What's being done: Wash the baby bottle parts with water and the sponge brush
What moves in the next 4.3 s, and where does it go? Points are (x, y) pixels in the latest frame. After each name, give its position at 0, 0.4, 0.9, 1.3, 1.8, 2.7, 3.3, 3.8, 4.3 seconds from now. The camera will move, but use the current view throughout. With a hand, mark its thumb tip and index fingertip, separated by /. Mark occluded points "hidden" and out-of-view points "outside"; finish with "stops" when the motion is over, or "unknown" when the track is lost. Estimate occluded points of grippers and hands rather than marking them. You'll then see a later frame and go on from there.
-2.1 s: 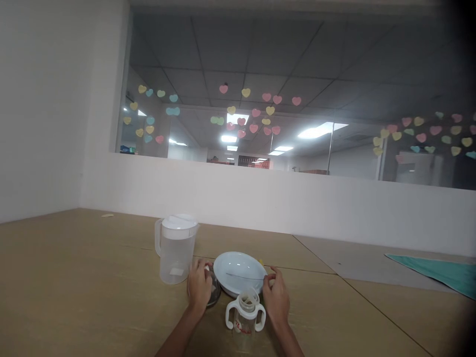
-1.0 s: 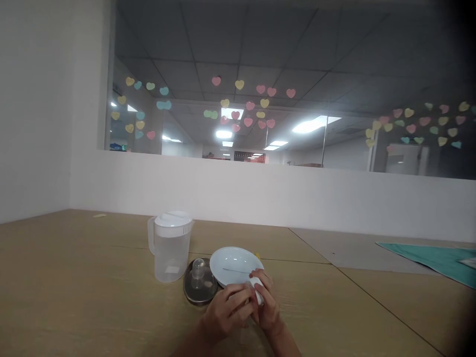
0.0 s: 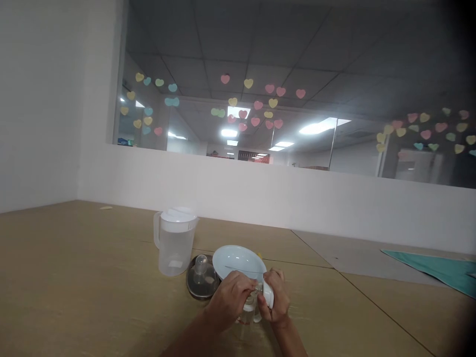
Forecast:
white bottle collar ring: (268, 294) (280, 287) (261, 284) (253, 286) (249, 288) stops
clear silicone bottle nipple: (259, 288) (271, 275) (263, 277) (256, 279) (252, 281) (250, 278) stops
left hand: (250, 289)/(256, 289) (247, 287)/(251, 272) (247, 292)/(248, 288) (247, 293)/(244, 293) (246, 296)/(245, 278) (247, 297)/(242, 267) (249, 296)/(242, 266) (248, 298)/(244, 268) (251, 301)/(244, 268)
right hand: (261, 294)/(261, 281) (272, 279)/(277, 271) (260, 278)/(267, 275) (257, 282)/(260, 273) (255, 286)/(254, 274) (252, 277)/(252, 273) (265, 282)/(261, 278) (267, 279)/(267, 272) (266, 276)/(266, 268)

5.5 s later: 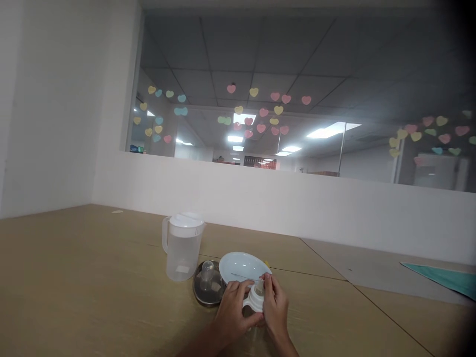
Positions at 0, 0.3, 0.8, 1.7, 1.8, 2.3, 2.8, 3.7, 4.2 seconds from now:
clear dome bottle cap: (208, 272) (208, 272) (208, 272) (210, 270) (211, 270) (224, 261) (252, 283) stops
left hand: (262, 314)/(254, 284) (261, 312)/(253, 285) (249, 309)/(248, 284) (211, 268)/(214, 263) (210, 273)/(212, 266) (224, 267)/(220, 259) (247, 294)/(253, 278) (248, 294)/(254, 279) (250, 305)/(242, 267)
right hand: (266, 275)/(259, 280) (263, 275)/(261, 283) (248, 286)/(248, 289) (244, 285)/(248, 289) (244, 285)/(248, 289) (243, 289)/(253, 266) (249, 290)/(255, 268) (247, 288)/(253, 289) (254, 289)/(253, 273)

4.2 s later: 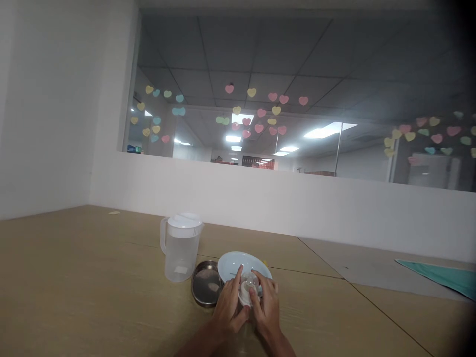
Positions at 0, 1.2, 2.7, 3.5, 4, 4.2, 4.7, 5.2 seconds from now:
white bottle collar ring: (248, 294) (251, 296) (248, 293) (247, 289) (249, 290) (250, 290) (257, 283) (286, 270)
clear silicone bottle nipple: hidden hidden (248, 282) (248, 278) (250, 281) (251, 284) (254, 285) (285, 270)
left hand: (248, 304)/(240, 267) (251, 312)/(246, 276) (249, 308)/(246, 271) (250, 302)/(237, 262) (250, 307)/(242, 265) stops
right hand: (252, 288)/(251, 272) (253, 297)/(256, 276) (257, 278)/(249, 279) (252, 279)/(251, 262) (250, 285)/(253, 263) (265, 278)/(264, 264) (252, 288)/(258, 275) (279, 271)/(291, 266)

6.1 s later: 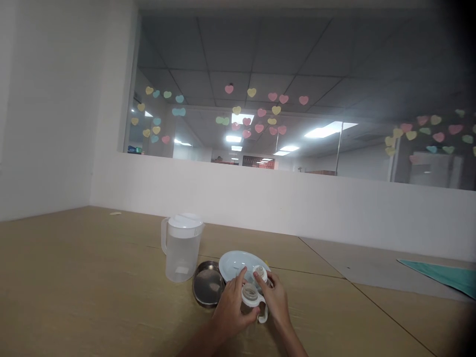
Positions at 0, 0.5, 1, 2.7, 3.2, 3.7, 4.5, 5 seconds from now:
white bottle collar ring: (260, 275) (258, 272) (255, 276) (270, 296) stops
clear silicone bottle nipple: (262, 271) (266, 270) hidden hidden hidden (265, 287) stops
left hand: (254, 309)/(246, 269) (255, 309)/(247, 269) (246, 289)/(246, 271) (254, 303)/(253, 278) stops
right hand: (256, 271)/(259, 271) (260, 269)/(256, 276) (259, 272)/(254, 274) (274, 266)/(269, 289) (271, 267)/(266, 285) (270, 266)/(264, 285) (271, 265)/(265, 285) (272, 264)/(263, 281)

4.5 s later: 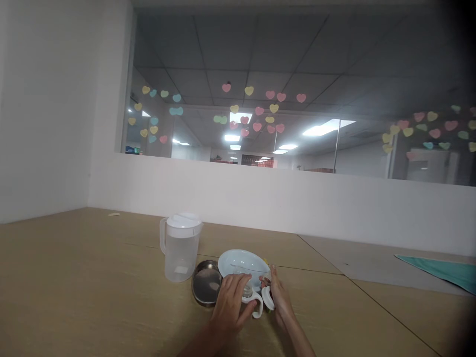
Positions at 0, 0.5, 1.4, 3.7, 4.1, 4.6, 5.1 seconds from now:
white bottle collar ring: (268, 297) (268, 297) (265, 294) (268, 305) (270, 293) (263, 278) (264, 280)
left hand: (254, 301)/(253, 277) (254, 301)/(253, 277) (247, 287)/(253, 282) (257, 302)/(258, 309) stops
right hand: (270, 263)/(264, 283) (271, 262)/(263, 279) (269, 266)/(260, 265) (261, 269)/(268, 269) (273, 270)/(272, 274) (265, 273)/(269, 270) (264, 277)/(267, 271)

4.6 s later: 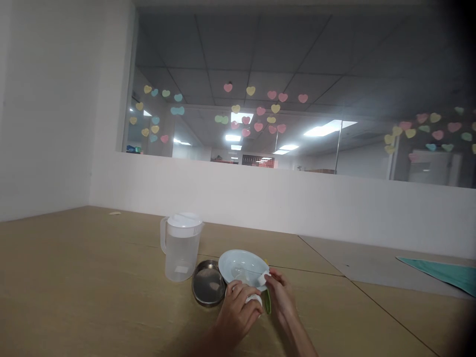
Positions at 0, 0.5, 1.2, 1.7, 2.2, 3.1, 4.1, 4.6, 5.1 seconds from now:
white bottle collar ring: (263, 279) (264, 280) (259, 283) (254, 281) stops
left hand: (257, 302)/(260, 309) (260, 305)/(257, 310) (264, 310)/(259, 313) (265, 312)/(258, 311) (268, 317)/(258, 317) (265, 312)/(260, 317) (275, 331)/(255, 325) (265, 317)/(259, 319) (263, 311)/(260, 317)
right hand: (266, 274)/(270, 270) (264, 278)/(268, 272) (262, 280)/(262, 281) stops

